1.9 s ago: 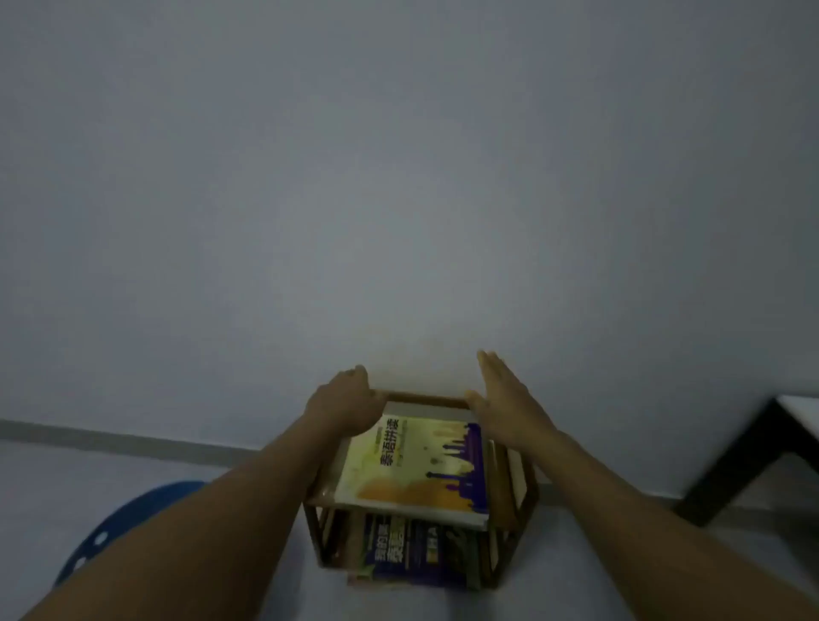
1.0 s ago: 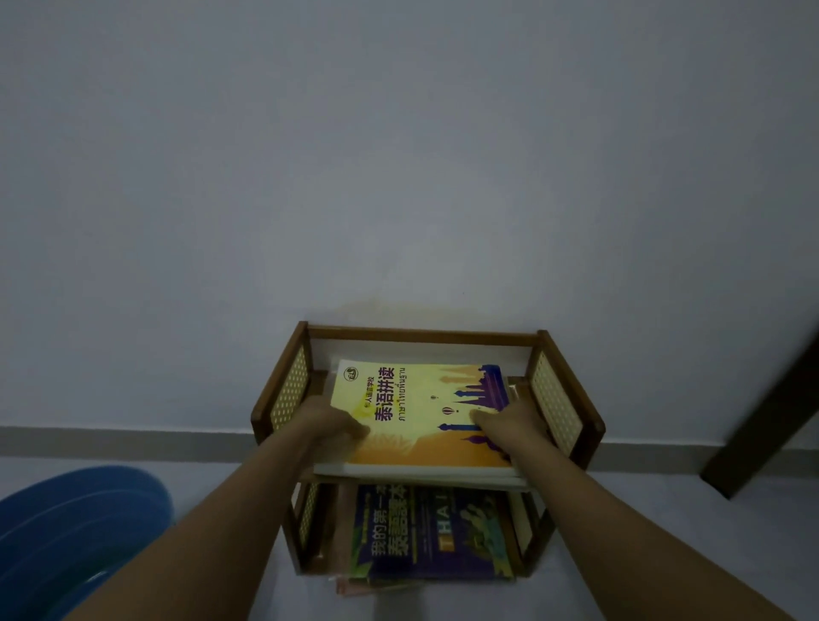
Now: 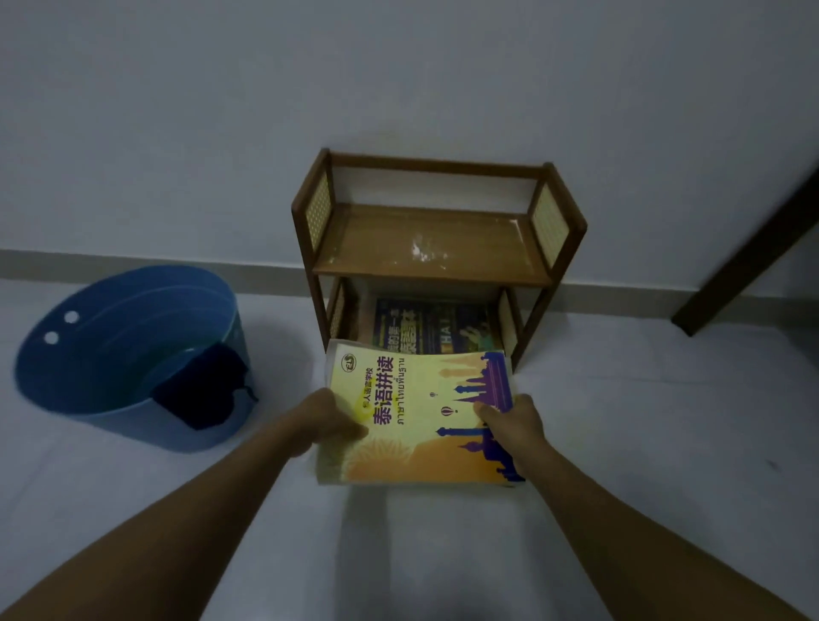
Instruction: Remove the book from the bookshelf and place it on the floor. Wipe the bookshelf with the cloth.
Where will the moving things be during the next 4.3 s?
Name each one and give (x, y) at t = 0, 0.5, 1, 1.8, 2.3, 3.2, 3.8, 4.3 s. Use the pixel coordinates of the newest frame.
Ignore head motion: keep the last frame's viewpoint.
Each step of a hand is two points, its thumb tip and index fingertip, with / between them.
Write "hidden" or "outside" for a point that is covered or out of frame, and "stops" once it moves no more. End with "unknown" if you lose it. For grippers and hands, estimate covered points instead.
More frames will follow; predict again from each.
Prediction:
yellow Thai textbook: (420, 417) (408, 470) (406, 501) (406, 501) (406, 501) hidden hidden hidden
purple Thai textbook: (433, 328) (433, 328) (426, 332) (427, 365) (411, 445) (402, 364) stops
dark blue cloth: (202, 385) (202, 385) (202, 385) (202, 385) (202, 385) (197, 358) (475, 190) (362, 245)
left hand: (363, 430)/(356, 421) (362, 478)/(346, 460) (389, 326)/(377, 334) (369, 342)/(362, 365) (353, 430)/(327, 452) (182, 349)/(178, 346) (360, 161)/(340, 145) (322, 182)/(323, 140)
right hand: (475, 405)/(497, 403) (467, 467)/(478, 461) (467, 341)/(472, 328) (471, 362)/(470, 374) (461, 433)/(485, 444) (199, 361)/(206, 280) (464, 197)/(477, 183) (339, 242)/(357, 221)

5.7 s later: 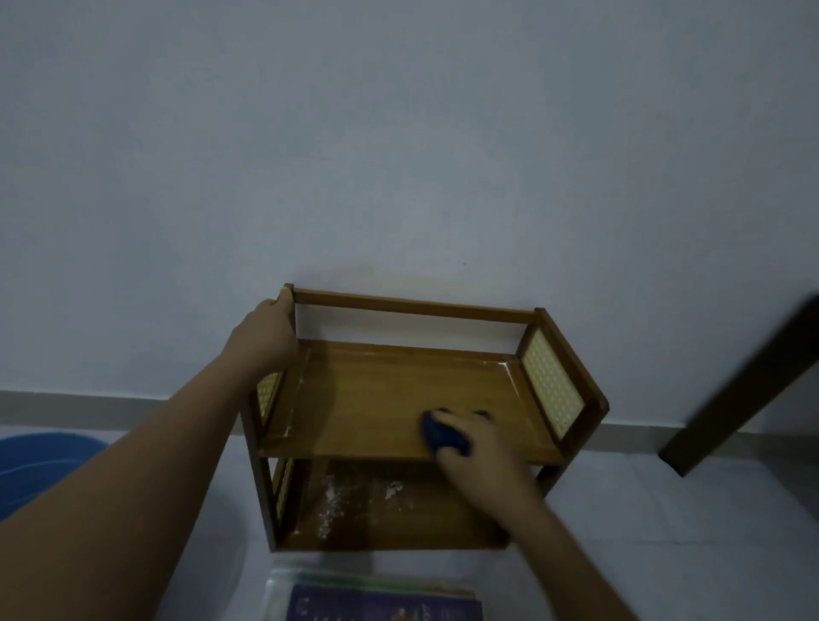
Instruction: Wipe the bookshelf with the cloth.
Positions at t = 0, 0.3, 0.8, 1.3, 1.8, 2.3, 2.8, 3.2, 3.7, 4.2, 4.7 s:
dark blue cloth: (448, 431) (438, 423) (421, 356) (368, 285) (491, 310) (400, 429) (410, 492) (323, 506) (409, 498) (457, 483) (312, 489)
left hand: (288, 335)/(286, 275) (289, 336)/(287, 277) (291, 335)/(288, 277) (291, 334)/(289, 276) (291, 336)/(292, 276) (281, 408)/(280, 381) (282, 495)/(273, 463) stops
right hand: (441, 444)/(435, 406) (423, 429)/(423, 398) (410, 365)/(415, 336) (368, 307)/(361, 277) (504, 349)/(475, 309) (422, 467)/(396, 422) (427, 524)/(405, 483) (317, 533)/(308, 494) (397, 527)/(397, 486) (455, 503)/(470, 469) (284, 511)/(296, 476)

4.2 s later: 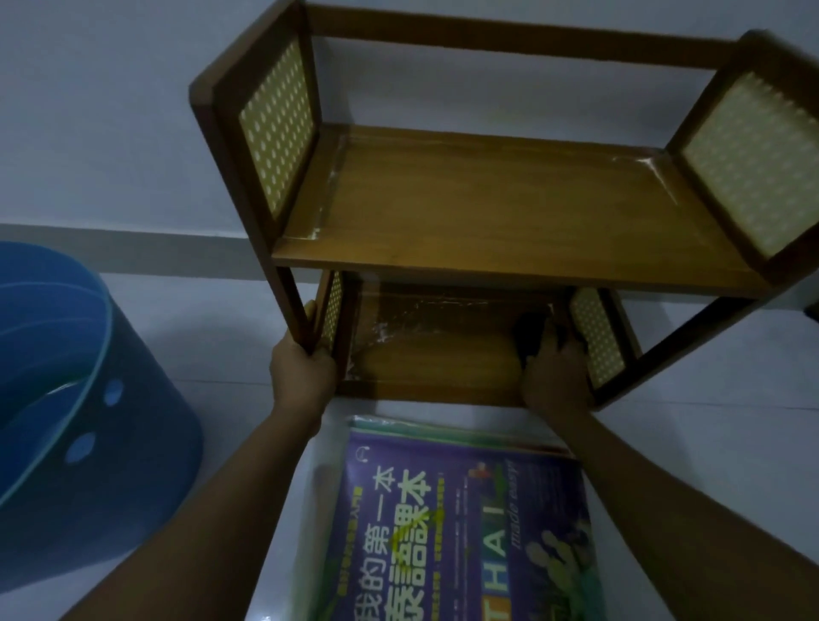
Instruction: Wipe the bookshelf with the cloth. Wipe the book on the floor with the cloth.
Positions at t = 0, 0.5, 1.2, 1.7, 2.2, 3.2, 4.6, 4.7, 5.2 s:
dark blue cloth: (537, 335) (363, 338) (508, 335) (353, 350) (541, 358) (482, 522) (514, 618) outside (620, 585)
left hand: (318, 348)/(311, 306) (323, 344)/(308, 304) (314, 338)/(309, 303) (314, 341)/(299, 300) (310, 339)/(293, 317) outside/(330, 506) outside/(311, 542) outside/(316, 532) outside/(443, 576)
right hand: (537, 356)/(558, 319) (331, 358)/(341, 322) (519, 348)/(523, 310) (320, 372)/(327, 336) (557, 366)/(549, 328) (446, 526)/(460, 457) outside/(494, 553) outside (608, 578)/(606, 527)

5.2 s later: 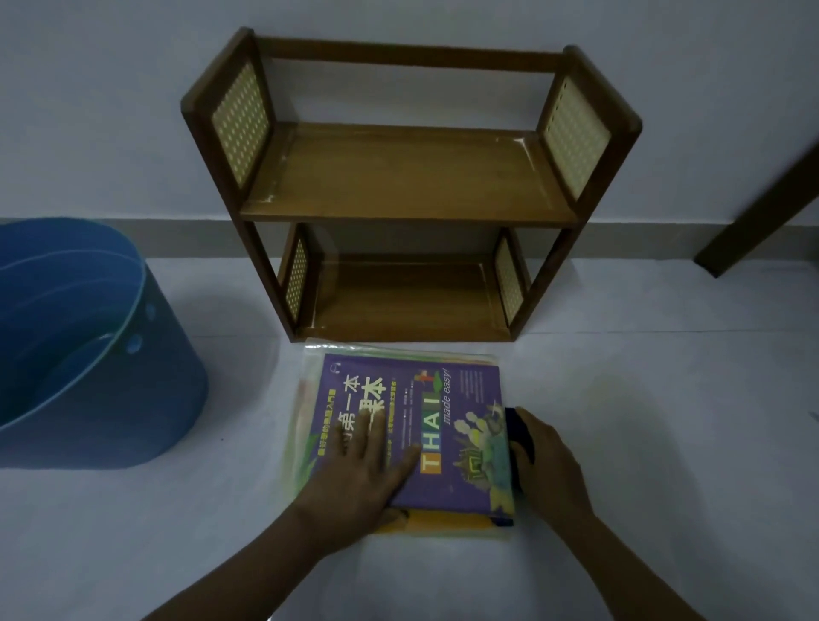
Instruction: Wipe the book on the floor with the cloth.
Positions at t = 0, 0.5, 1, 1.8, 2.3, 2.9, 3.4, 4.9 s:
purple Thai textbook: (409, 433) (462, 362) (398, 440) (398, 440) (398, 440) (449, 329) (486, 346) (608, 422)
dark blue cloth: (518, 442) (562, 425) (425, 465) (397, 403) (534, 459) (541, 491) (541, 491) (474, 411)
left hand: (402, 501)/(395, 449) (397, 316)/(405, 326) (359, 484)/(344, 384) (351, 512)/(338, 391) (317, 579)/(361, 453) (351, 319)/(373, 309) (434, 372)/(413, 336) (354, 476)/(324, 390)
right hand: (514, 443)/(515, 411) (571, 403)/(572, 385) (399, 493)/(386, 467) (379, 427)/(371, 380) (533, 485)/(535, 442) (490, 378)/(490, 351) (541, 375)/(547, 351) (472, 432)/(478, 378)

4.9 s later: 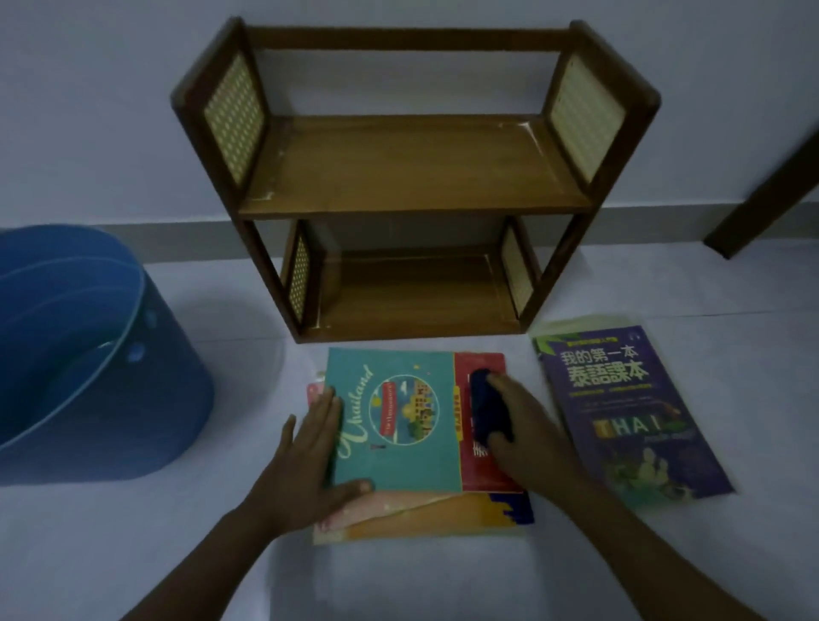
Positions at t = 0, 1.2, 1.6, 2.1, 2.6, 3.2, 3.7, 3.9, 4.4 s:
teal and red Thailand book: (420, 420) (420, 420) (469, 320) (405, 428) (402, 430) (402, 430) (402, 430) (431, 398) (417, 349)
dark blue cloth: (489, 407) (515, 385) (542, 400) (517, 385) (435, 357) (463, 435) (549, 427) (554, 455) (554, 455)
left hand: (368, 479)/(333, 392) (430, 485)/(422, 413) (416, 348)/(422, 343) (359, 412)/(358, 417) (367, 489)/(337, 385) (366, 491)/(334, 389) (367, 515)/(406, 461) (405, 468)/(427, 435) (325, 330)/(338, 312)
right hand: (487, 429)/(491, 373) (513, 393)/(521, 358) (530, 401)/(547, 379) (516, 402)/(522, 358) (429, 377)/(422, 340) (477, 462)/(452, 419) (526, 450)/(518, 408) (525, 439)/(517, 394) (481, 362)/(475, 337)

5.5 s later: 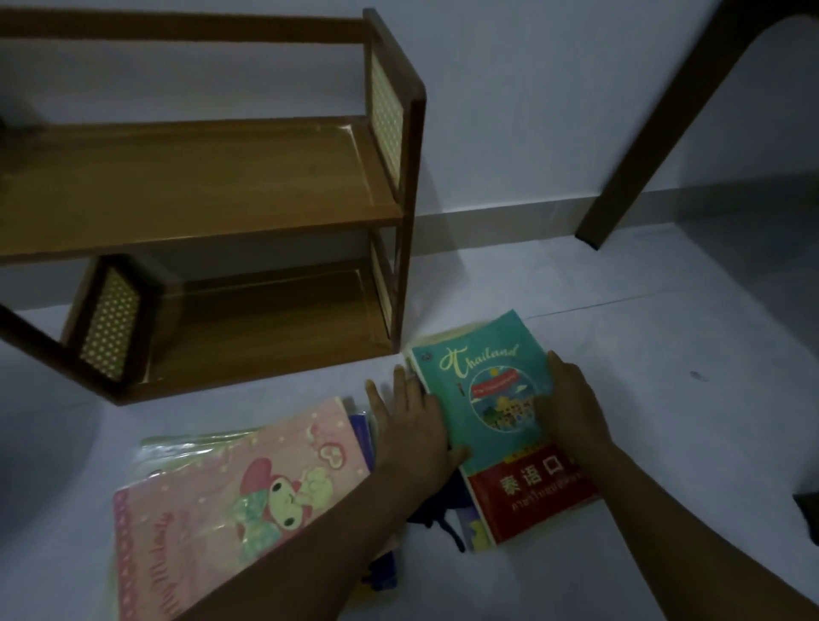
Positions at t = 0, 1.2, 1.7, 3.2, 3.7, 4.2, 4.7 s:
pink cartoon notebook: (243, 512) (243, 512) (243, 512) (211, 532) (218, 538) stops
dark blue cloth: (442, 502) (227, 566) (255, 440) (401, 400) (231, 563) (277, 419) (292, 499)
left hand: (470, 444)/(429, 386) outside/(140, 495) outside/(110, 494) (136, 499)/(170, 498) outside/(148, 497) stops
right hand: (537, 397)/(541, 370) outside/(164, 563) (244, 472)/(235, 419) (386, 416)/(397, 364) (230, 609)/(188, 574) (267, 455)/(260, 398) (290, 553)/(266, 494)

